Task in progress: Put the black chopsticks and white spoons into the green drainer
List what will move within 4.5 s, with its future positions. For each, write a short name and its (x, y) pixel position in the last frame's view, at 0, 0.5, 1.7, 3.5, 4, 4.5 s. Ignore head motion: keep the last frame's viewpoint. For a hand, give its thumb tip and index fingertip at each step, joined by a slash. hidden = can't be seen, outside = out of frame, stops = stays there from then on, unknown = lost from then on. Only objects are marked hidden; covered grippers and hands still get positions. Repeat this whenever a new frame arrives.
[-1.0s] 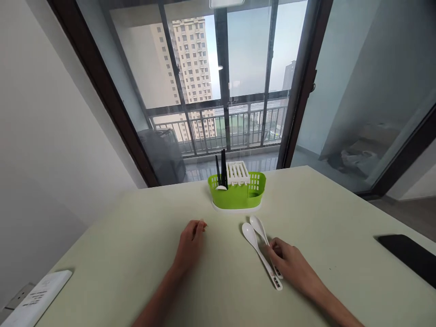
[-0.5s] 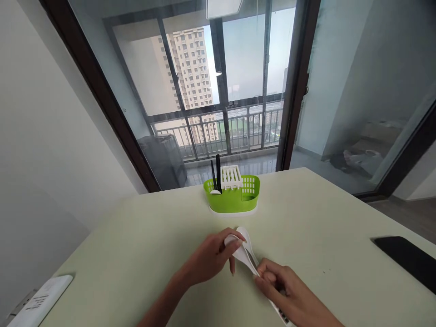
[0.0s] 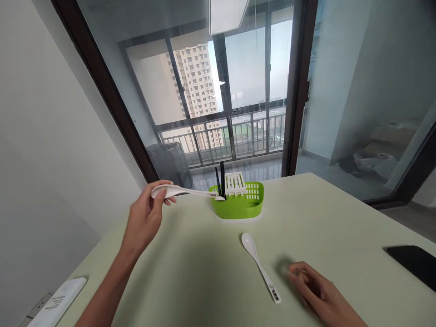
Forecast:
white plastic spoon: (183, 191) (209, 192) (214, 197) stops
white plastic spoon: (259, 263) (259, 263) (261, 264) (211, 190) (211, 193) (211, 193)
left hand: (169, 189)/(174, 185) (194, 196)/(208, 186) (252, 242)/(247, 238) (204, 188)/(209, 187) (204, 194)/(204, 188) (182, 221)/(183, 222)

